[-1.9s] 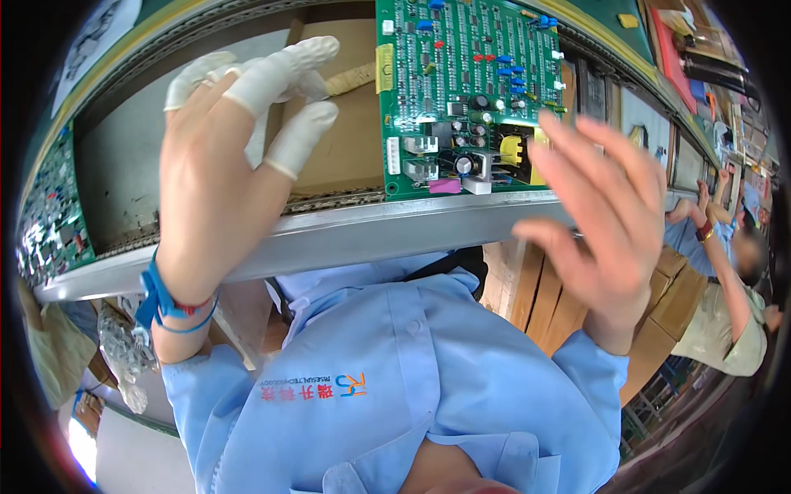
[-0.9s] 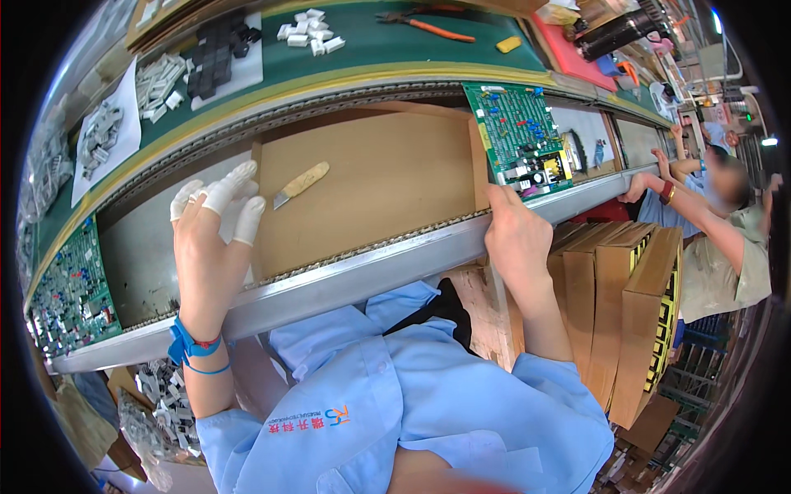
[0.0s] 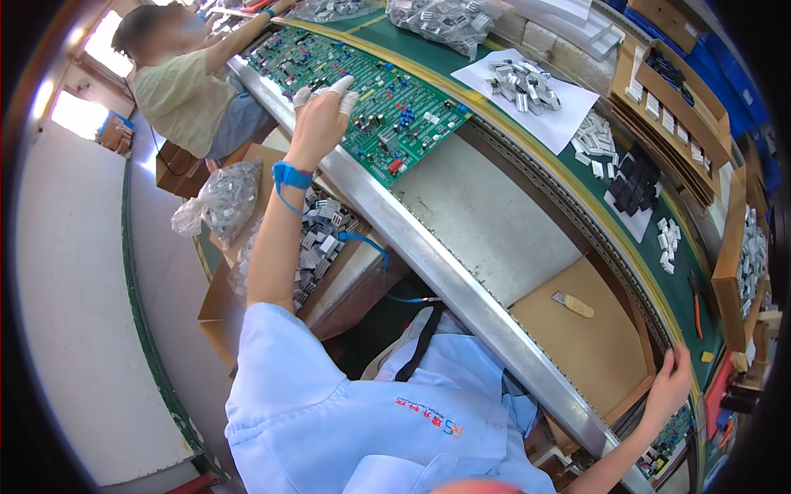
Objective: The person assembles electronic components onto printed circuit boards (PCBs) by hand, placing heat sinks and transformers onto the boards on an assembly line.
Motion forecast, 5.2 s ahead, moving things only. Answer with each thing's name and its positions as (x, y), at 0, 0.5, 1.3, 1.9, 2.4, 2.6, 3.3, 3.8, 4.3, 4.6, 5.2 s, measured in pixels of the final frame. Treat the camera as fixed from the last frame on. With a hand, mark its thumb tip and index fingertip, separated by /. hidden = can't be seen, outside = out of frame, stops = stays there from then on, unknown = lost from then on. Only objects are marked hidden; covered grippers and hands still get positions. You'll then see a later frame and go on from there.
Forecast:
green circuit board: (398, 123) (401, 131) (580, 301) stops
long white connector: hidden hidden hidden hidden (628, 246) (636, 245) (603, 245) (606, 244) (605, 245) (612, 253) (612, 253)
long white connector: hidden hidden hidden hidden (557, 256) (539, 286) (532, 254) (532, 278) (536, 290) (538, 294) (543, 295)
left hand: (354, 98)/(350, 83) (374, 102)/(366, 85) (552, 269)/(564, 243) (601, 144)/(598, 145) (538, 251)/(538, 249) (511, 286)/(518, 280) (511, 257)/(519, 247) (509, 283)/(499, 277) (512, 293)/(500, 286) stops
right hand: (673, 353)/(679, 344) (651, 243)/(656, 233) (599, 172)/(597, 160) (606, 147)/(605, 136) (633, 245)/(633, 235) (640, 248)/(638, 240) (612, 249)/(614, 249) (613, 246)/(614, 248) (613, 253)/(620, 252) (632, 252)/(635, 246) (644, 271)/(647, 264)

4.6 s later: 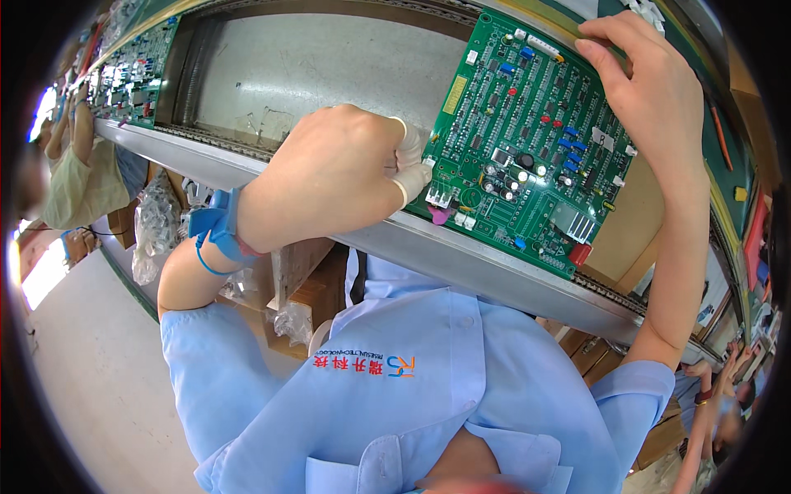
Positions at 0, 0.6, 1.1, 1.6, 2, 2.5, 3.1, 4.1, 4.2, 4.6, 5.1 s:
black cube relay: hidden hidden hidden hidden hidden hidden (604, 18) (499, 176) (489, 179) (489, 177) (491, 183)
left hand: (405, 170)/(385, 165) (412, 168)/(388, 160) (392, 144)/(359, 130) outside outside outside outside outside outside outside (436, 1)/outside
right hand: (587, 41)/(588, 29) (622, 69)/(624, 57) (650, 84)/(654, 75) (670, 108)/(672, 103) (673, 108)/(674, 107) (573, 1)/outside (624, 14)/outside (522, 192)/(502, 157) (512, 192)/(487, 152) (520, 191)/(477, 138) (516, 197)/(484, 142)

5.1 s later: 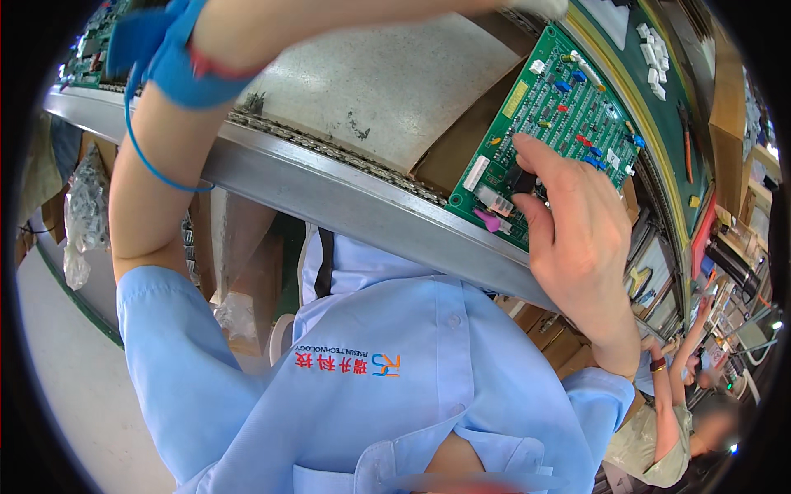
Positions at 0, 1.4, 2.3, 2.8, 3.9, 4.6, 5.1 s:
black cylindrical capacitor: hidden hidden hidden hidden (574, 203) (517, 211) (528, 213)
right hand: (537, 195)/(532, 142) (640, 206)/(668, 181) (694, 172)/(707, 162) (699, 185)/(712, 176) (676, 128)/(685, 114) unknown

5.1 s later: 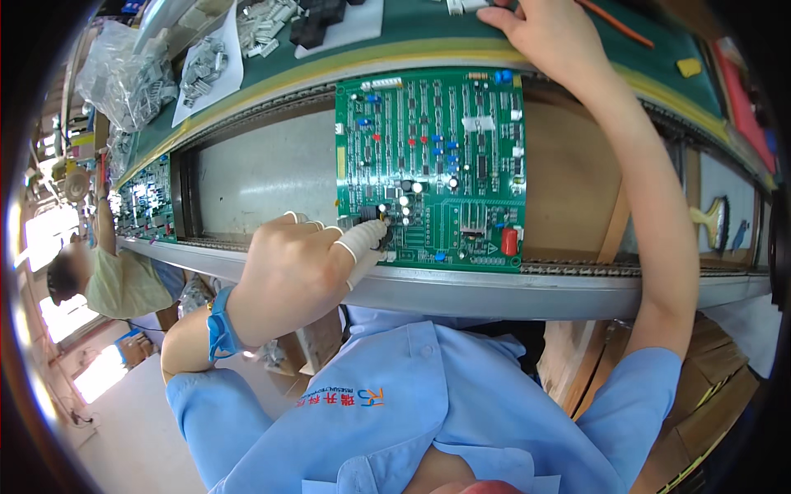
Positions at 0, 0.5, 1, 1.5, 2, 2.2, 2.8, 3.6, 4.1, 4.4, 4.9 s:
left hand: (365, 256)/(375, 227) (314, 219)/(309, 183) (356, 281)/(343, 253) (364, 287)/(350, 246) (360, 282)/(348, 243) (363, 283)/(350, 250) (196, 135)/(182, 123) (227, 152)/(214, 127) (228, 281)/(220, 273) (241, 275)/(238, 264) (197, 279)/(181, 250)
right hand: (488, 14)/(497, 3) (481, 40)/(475, 19) (441, 247)/(435, 234) (445, 244)/(439, 236) (441, 244)/(435, 238) (448, 255)/(433, 244) (301, 45)/(295, 21) (252, 1)/outside outside outside (430, 33)/(413, 7)

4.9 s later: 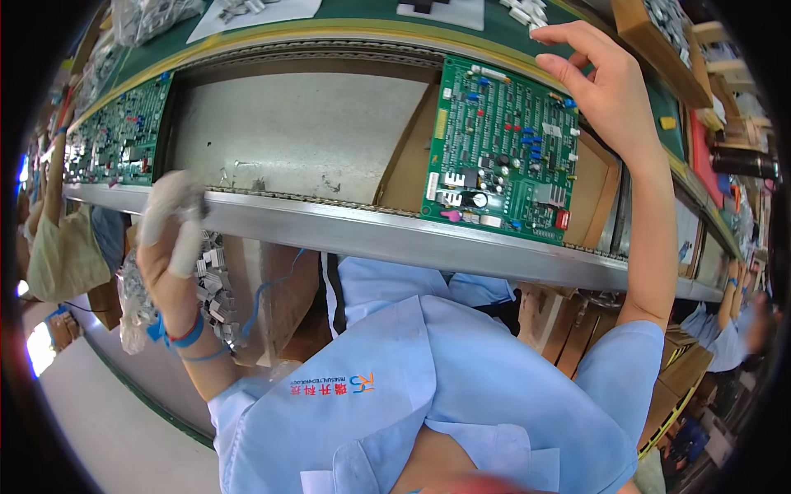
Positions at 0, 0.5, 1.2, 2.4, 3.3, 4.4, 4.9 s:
large aluminium heat sink: (194, 204) (487, 159) (513, 211) (506, 201) (509, 208) (515, 201) (531, 218)
left hand: (195, 228)/(185, 183) (493, 191)/(489, 112) (399, 185)/(391, 134) (388, 170)/(386, 129) (410, 177)/(403, 147) (412, 156)/(410, 130) (369, 185)/(377, 159)
right hand: (547, 62)/(540, 38) (555, 185)/(560, 140) (530, 225)/(532, 197) (534, 213)/(518, 194) (529, 219)/(514, 202) (541, 216)/(520, 199) (582, 158)/(570, 125)

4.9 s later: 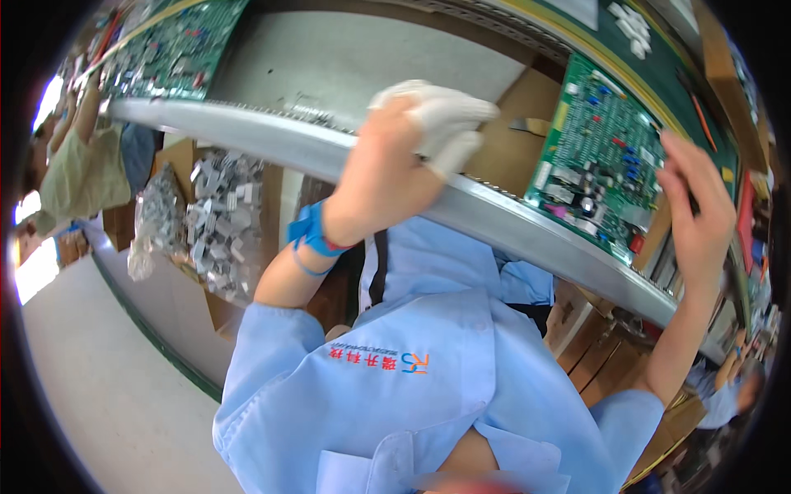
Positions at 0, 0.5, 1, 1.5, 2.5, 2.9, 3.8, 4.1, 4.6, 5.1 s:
yellow transformer: hidden hidden hidden (697, 404) (658, 237) (689, 275) (628, 220) (624, 219) (625, 220) (630, 217)
left hand: (456, 136)/(473, 111) (371, 47)/(385, 23) (425, 44)/(442, 30) (427, 55)/(448, 44) (445, 71)/(465, 59) (441, 70)/(461, 58) (443, 72)/(462, 59) (444, 74)/(461, 60) (437, 69)/(456, 56) (427, 63)/(443, 49)
right hand: (661, 171)/(659, 136) (709, 289)/(732, 277) (661, 431)/(676, 435) (710, 413)/(720, 382) (653, 265)/(672, 219) (712, 241)/(691, 237) (621, 248)/(637, 192) (617, 244)/(632, 190) (618, 244)/(634, 202) (631, 229)/(639, 195)

